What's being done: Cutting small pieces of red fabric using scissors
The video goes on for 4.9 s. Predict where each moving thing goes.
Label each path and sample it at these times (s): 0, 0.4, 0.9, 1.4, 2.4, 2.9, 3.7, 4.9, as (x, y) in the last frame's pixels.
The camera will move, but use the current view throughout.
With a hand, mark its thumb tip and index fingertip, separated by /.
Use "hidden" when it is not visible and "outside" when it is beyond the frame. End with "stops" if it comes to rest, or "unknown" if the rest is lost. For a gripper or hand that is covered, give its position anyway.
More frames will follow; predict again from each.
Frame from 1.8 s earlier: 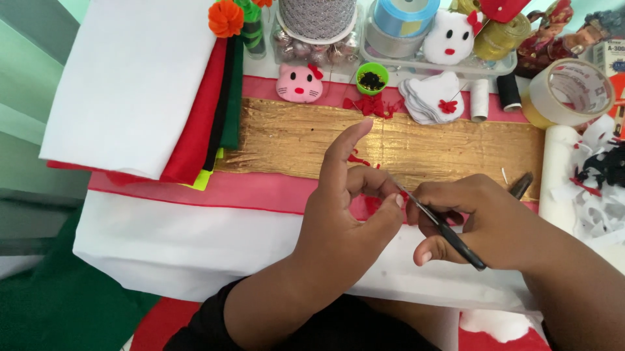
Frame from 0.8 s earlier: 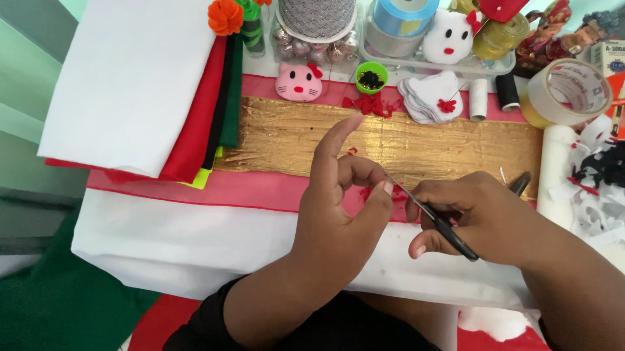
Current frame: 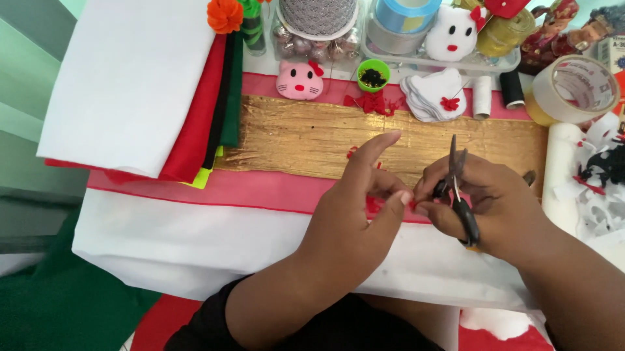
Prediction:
black-handled scissors: (456, 191) (479, 176) (479, 178) (461, 183) (424, 207) (419, 211) stops
small red fabric piece: (412, 204) (419, 193) (408, 194) (411, 199) (402, 182) stops
left hand: (401, 198)/(395, 136) (406, 202)/(404, 140) (399, 203)/(390, 131) (403, 210)/(396, 130) (392, 190)/(365, 125) (397, 188)/(369, 125) (399, 191)/(364, 125) (394, 187)/(368, 126)
right hand: (427, 208)/(422, 197) (431, 197)/(444, 180) (429, 201)/(440, 181) (423, 200)/(424, 182) (403, 243)/(397, 209) (399, 244)/(398, 217) (393, 243)/(401, 220) (395, 247)/(400, 218)

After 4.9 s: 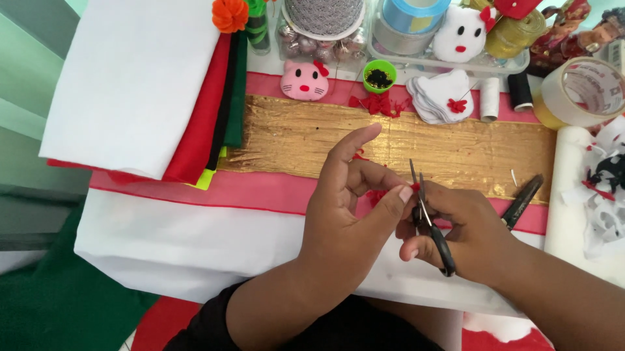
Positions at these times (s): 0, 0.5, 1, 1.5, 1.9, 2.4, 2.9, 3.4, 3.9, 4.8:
small red fabric piece: (414, 187) (416, 189) (404, 189) (404, 190) (406, 192) (401, 192) (405, 193) (408, 191) (410, 193) (404, 197)
left hand: (404, 192)/(378, 129) (406, 196)/(384, 131) (390, 192)/(366, 130) (392, 190)/(366, 130) (395, 193)/(369, 130) (391, 190)/(363, 129) (396, 191)/(365, 131) (398, 195)/(377, 132) (399, 196)/(386, 139) (391, 199)/(376, 135)
right hand: (403, 252)/(408, 222) (406, 249)/(409, 223) (397, 252)/(408, 226) (404, 258)/(407, 230) (405, 256)/(405, 230) (402, 258)/(411, 231) (413, 257)/(419, 232) (416, 256)/(421, 234) (412, 256)/(414, 228) (412, 260)/(418, 228)

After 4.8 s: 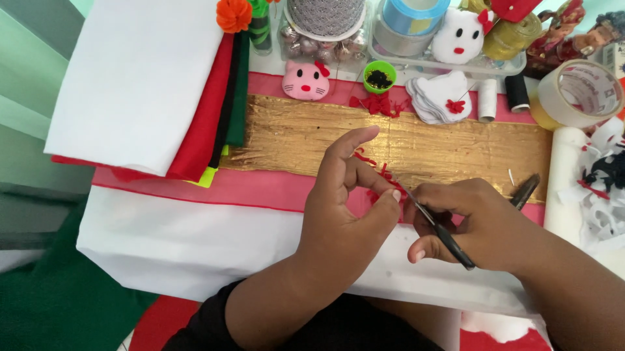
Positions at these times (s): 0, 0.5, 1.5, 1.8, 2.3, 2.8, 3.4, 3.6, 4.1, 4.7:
black-handled scissors: (433, 220) (430, 217) (474, 187) (473, 188) (427, 214) (427, 218) (427, 218) (425, 218) (423, 219) (428, 224)
small red fabric piece: (402, 194) (402, 194) (420, 200) (420, 202) (408, 187) (409, 189) (405, 187) (402, 187) (396, 187) (402, 193)
left hand: (390, 196)/(376, 133) (388, 196)/(376, 132) (407, 207)/(419, 161) (407, 209)/(417, 163) (395, 191)/(385, 140) (400, 193)/(382, 138) (398, 195)/(385, 139) (391, 192)/(381, 137) (384, 193)/(370, 134) (393, 195)/(379, 137)
right hand: (410, 256)/(416, 226) (407, 254)/(415, 226) (431, 206)/(441, 188) (431, 205)/(440, 188) (405, 251)/(405, 221) (405, 254)/(409, 225) (402, 249)/(408, 221) (401, 250)/(408, 224) (398, 253)/(412, 228) (406, 256)/(408, 233)

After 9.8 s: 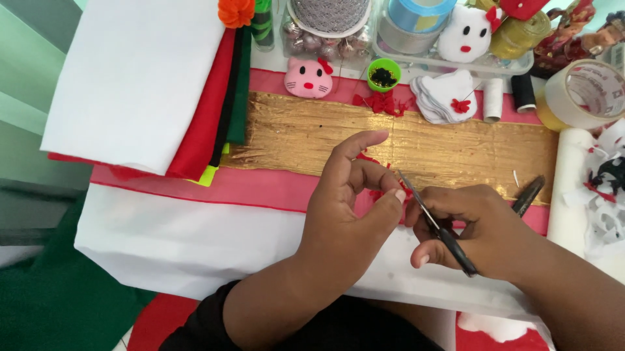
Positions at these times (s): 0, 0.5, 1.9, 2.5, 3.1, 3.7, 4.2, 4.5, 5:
black-handled scissors: (435, 224) (432, 222) (487, 183) (492, 185) (445, 221) stops
small red fabric piece: (407, 194) (406, 193) (428, 200) (431, 198) (418, 183) stops
left hand: (395, 196)/(384, 138) (396, 195)/(384, 137) (408, 197)/(402, 142) (425, 200)/(426, 196) (405, 180)/(408, 187) (408, 185)/(408, 195) stops
right hand: (411, 258)/(415, 232) (409, 258)/(416, 230) (436, 206)/(452, 190) (438, 206)/(455, 188) (421, 254)/(429, 233) stops

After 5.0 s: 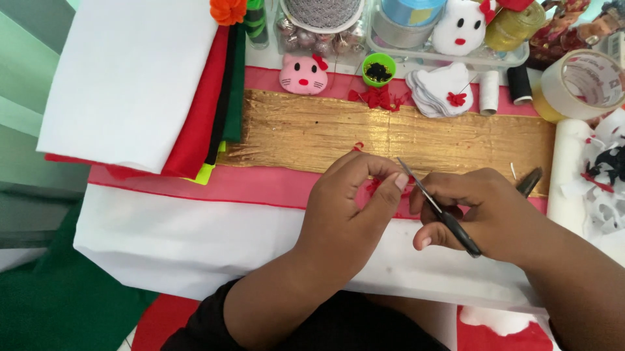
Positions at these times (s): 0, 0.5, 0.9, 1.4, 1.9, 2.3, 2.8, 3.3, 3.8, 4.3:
black-handled scissors: (437, 210) (449, 212) (448, 212) (446, 211) (450, 197) (485, 168) (482, 162) (459, 158) (474, 174) (478, 171)
small red fabric piece: (410, 179) (412, 181) (413, 182) (413, 181) (414, 180) (426, 193) (428, 193) (427, 199) (419, 195) (421, 193)
left hand: (398, 178)/(399, 188) (400, 179)/(404, 188) (402, 180)/(402, 186) (401, 178)/(402, 187) (402, 177)/(400, 185) (414, 191)/(414, 195) (410, 189)/(425, 177) (422, 197)/(429, 194) (404, 202)/(406, 198) (414, 198)/(416, 192)
right hand: (413, 245)/(425, 222) (423, 246)/(431, 222) (423, 247)/(436, 222) (421, 245)/(429, 221) (420, 231)/(427, 208) (437, 196)/(447, 174) (436, 191)/(446, 172) (431, 195)/(430, 172) (429, 202)/(438, 179) (427, 196)/(443, 175)

